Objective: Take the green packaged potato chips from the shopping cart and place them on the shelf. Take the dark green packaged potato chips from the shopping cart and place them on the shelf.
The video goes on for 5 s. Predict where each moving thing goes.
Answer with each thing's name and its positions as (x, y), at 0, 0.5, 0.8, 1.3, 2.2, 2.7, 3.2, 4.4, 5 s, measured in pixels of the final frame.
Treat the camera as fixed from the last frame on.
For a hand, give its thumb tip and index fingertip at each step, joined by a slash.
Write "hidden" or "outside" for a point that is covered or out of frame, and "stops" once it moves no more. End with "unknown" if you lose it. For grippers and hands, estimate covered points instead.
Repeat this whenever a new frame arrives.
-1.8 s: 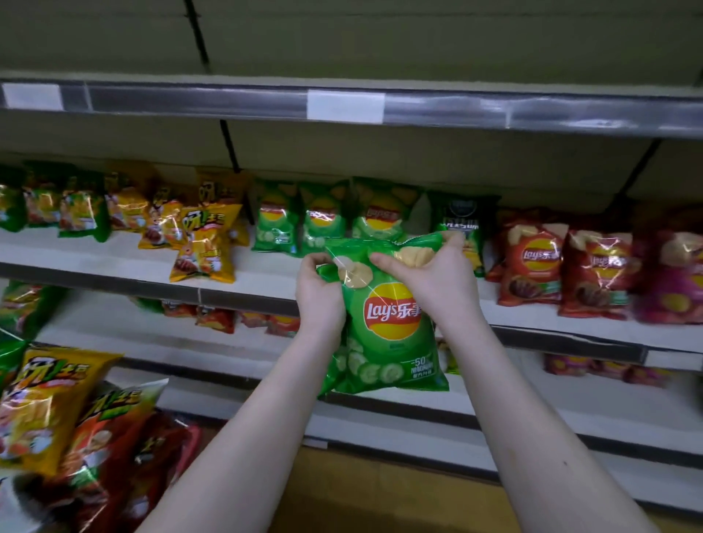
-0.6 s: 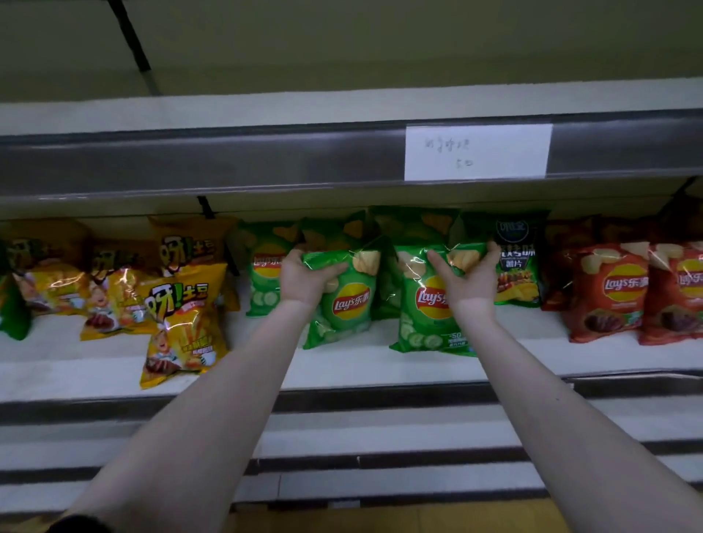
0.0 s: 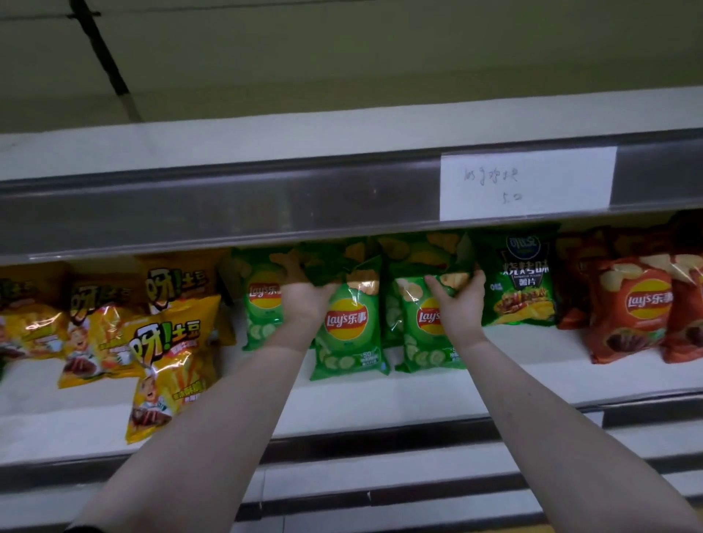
left hand: (340, 282)/(314, 268) (341, 275)/(318, 273) (307, 362)/(285, 347) unknown
right hand: (426, 277)/(472, 268) (429, 261)/(438, 276) (375, 337)/(365, 305) outside unknown

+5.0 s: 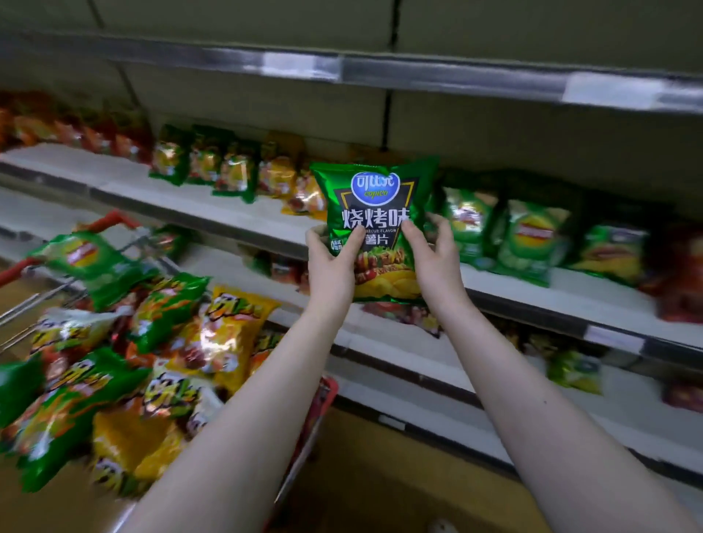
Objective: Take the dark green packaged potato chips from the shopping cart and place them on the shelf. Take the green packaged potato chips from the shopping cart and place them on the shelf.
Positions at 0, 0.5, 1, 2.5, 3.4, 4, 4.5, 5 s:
dark green Copico chip bag: (376, 231) (620, 235) (638, 239) (620, 258) stops
green Lay's chip bag: (15, 387) (15, 387) (15, 387) (15, 387) (15, 387) (15, 387) outside outside
left hand: (362, 227)/(339, 229) (621, 230)/(582, 227) (648, 228)/(594, 232) (516, 226)/(482, 211) outside outside outside (7, 349)/outside
right hand: (402, 218)/(417, 210) (659, 230)/(660, 229) (670, 235)/(669, 238) (534, 226)/(521, 215) (27, 361)/(27, 343) (61, 282)/(57, 277) (83, 261)/(91, 255) (94, 261)/(114, 252)

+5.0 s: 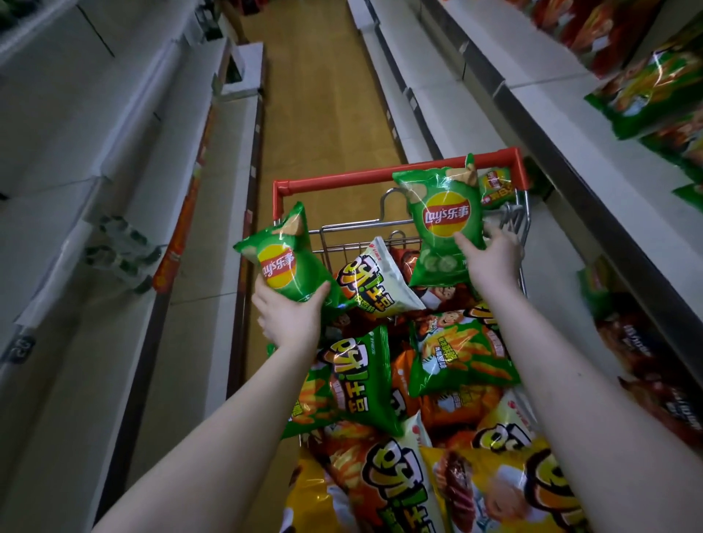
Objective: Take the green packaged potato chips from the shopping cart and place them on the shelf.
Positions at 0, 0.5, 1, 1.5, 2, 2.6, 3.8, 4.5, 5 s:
green Lay's chip bag: (286, 262) (302, 252) (267, 312) hidden hidden hidden hidden hidden hidden
green Lay's chip bag: (444, 222) (445, 234) (427, 334) hidden hidden hidden hidden hidden hidden
left hand: (328, 280)/(261, 274) (350, 288)/(271, 260) (257, 348)/(218, 300) unknown
right hand: (457, 229)/(483, 221) (453, 251)/(482, 247) (423, 402)/(546, 348) unknown

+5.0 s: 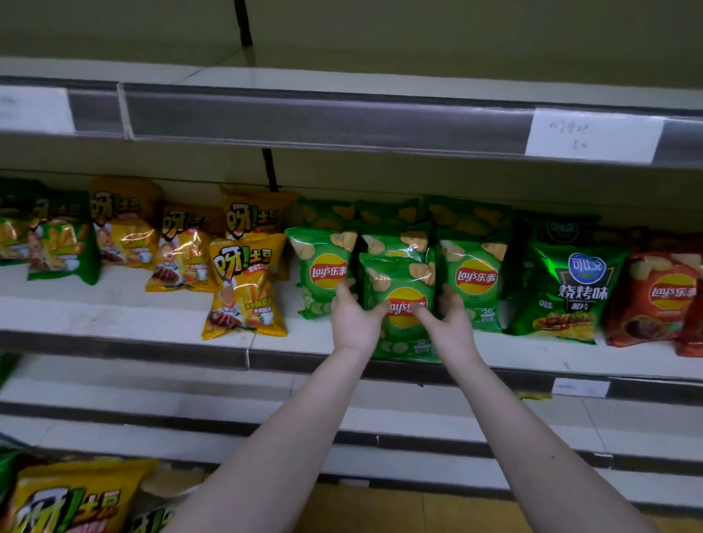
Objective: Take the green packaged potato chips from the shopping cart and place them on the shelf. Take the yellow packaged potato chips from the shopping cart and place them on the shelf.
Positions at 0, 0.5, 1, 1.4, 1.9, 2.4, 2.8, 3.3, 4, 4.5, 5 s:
yellow potato stick bag: (77, 500) (77, 500) (77, 500) (77, 500) (77, 500) (77, 500) (77, 500) (77, 500) (77, 500) (91, 531) (64, 503)
left hand: (392, 299)/(356, 282) (366, 430)/(330, 411) outside unknown
right hand: (409, 306)/(436, 284) (389, 407)/(386, 373) outside unknown

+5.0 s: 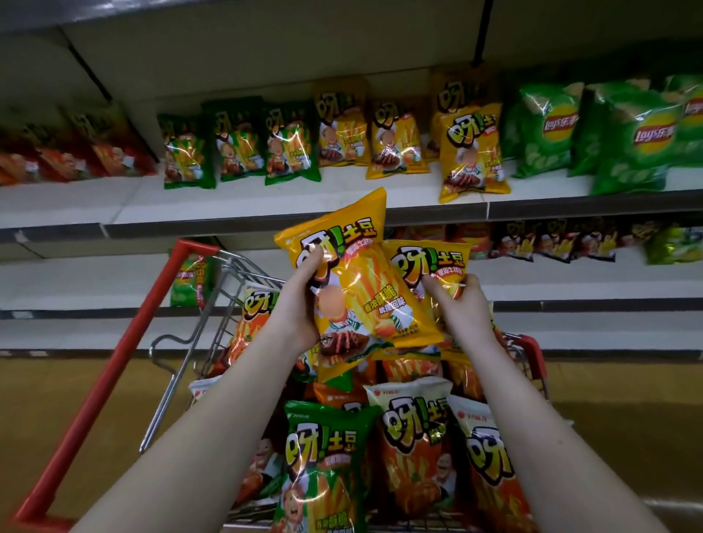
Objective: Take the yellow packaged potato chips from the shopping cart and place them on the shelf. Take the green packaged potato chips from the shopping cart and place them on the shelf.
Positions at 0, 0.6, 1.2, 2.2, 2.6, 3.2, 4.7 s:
yellow potato stick bag: (357, 284) (311, 197) (328, 135) (355, 162) (352, 158) (342, 157) (342, 157)
yellow potato stick bag: (428, 295) (387, 227) (413, 151) (410, 153) (408, 148) (408, 153) (408, 153)
left hand: (326, 244)/(340, 250) (284, 172)/(293, 182) (314, 116)/(293, 125) (337, 141)/(326, 149) (342, 136)/(326, 129) (338, 178)/(339, 166) (294, 426)/(261, 389)
right hand: (423, 275)/(447, 275) (380, 205)/(401, 207) (409, 131)/(436, 127) (399, 159)/(411, 134) (393, 151)/(407, 132) (389, 191)/(389, 178) (338, 414)/(373, 402)

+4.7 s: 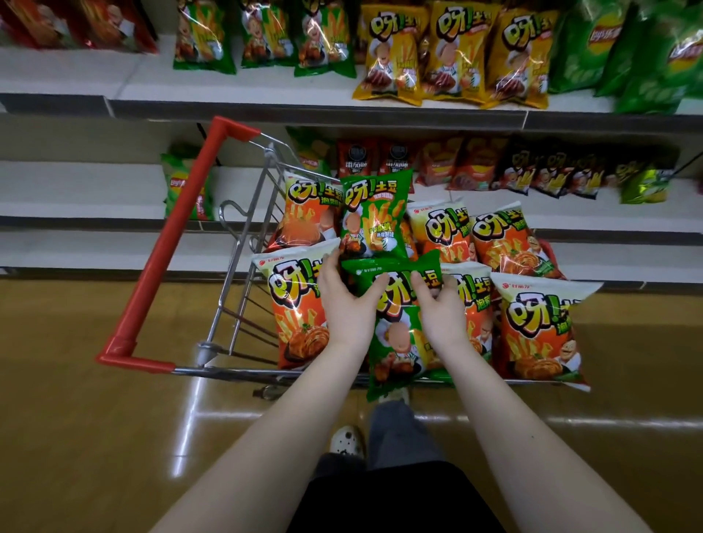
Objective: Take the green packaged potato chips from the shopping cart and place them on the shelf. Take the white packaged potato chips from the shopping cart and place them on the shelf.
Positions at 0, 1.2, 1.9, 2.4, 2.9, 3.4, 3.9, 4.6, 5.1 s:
green potato stick bag: (395, 321) (301, 178) (184, 54) outside (256, 30) (261, 29) (259, 7) (260, 29) (260, 29)
green potato stick bag: (376, 214) (389, 186) (333, 96) (334, 32) (324, 41) (327, 45) (319, 25) (325, 40) (325, 40)
left hand: (386, 272)/(344, 247) (287, 145)/(267, 150) (181, 18)/(177, 34) outside (256, 21)/(230, 13) (259, 28)/(234, 19) outside (362, 64)/(350, 32) (482, 185)/(473, 161)
right hand: (415, 271)/(434, 272) (371, 170)/(402, 171) (300, 57)/(356, 62) outside (321, 22)/(355, 3) (324, 39)/(361, 16) (323, 15)/outside (414, 92)/(420, 78) (531, 216)/(527, 206)

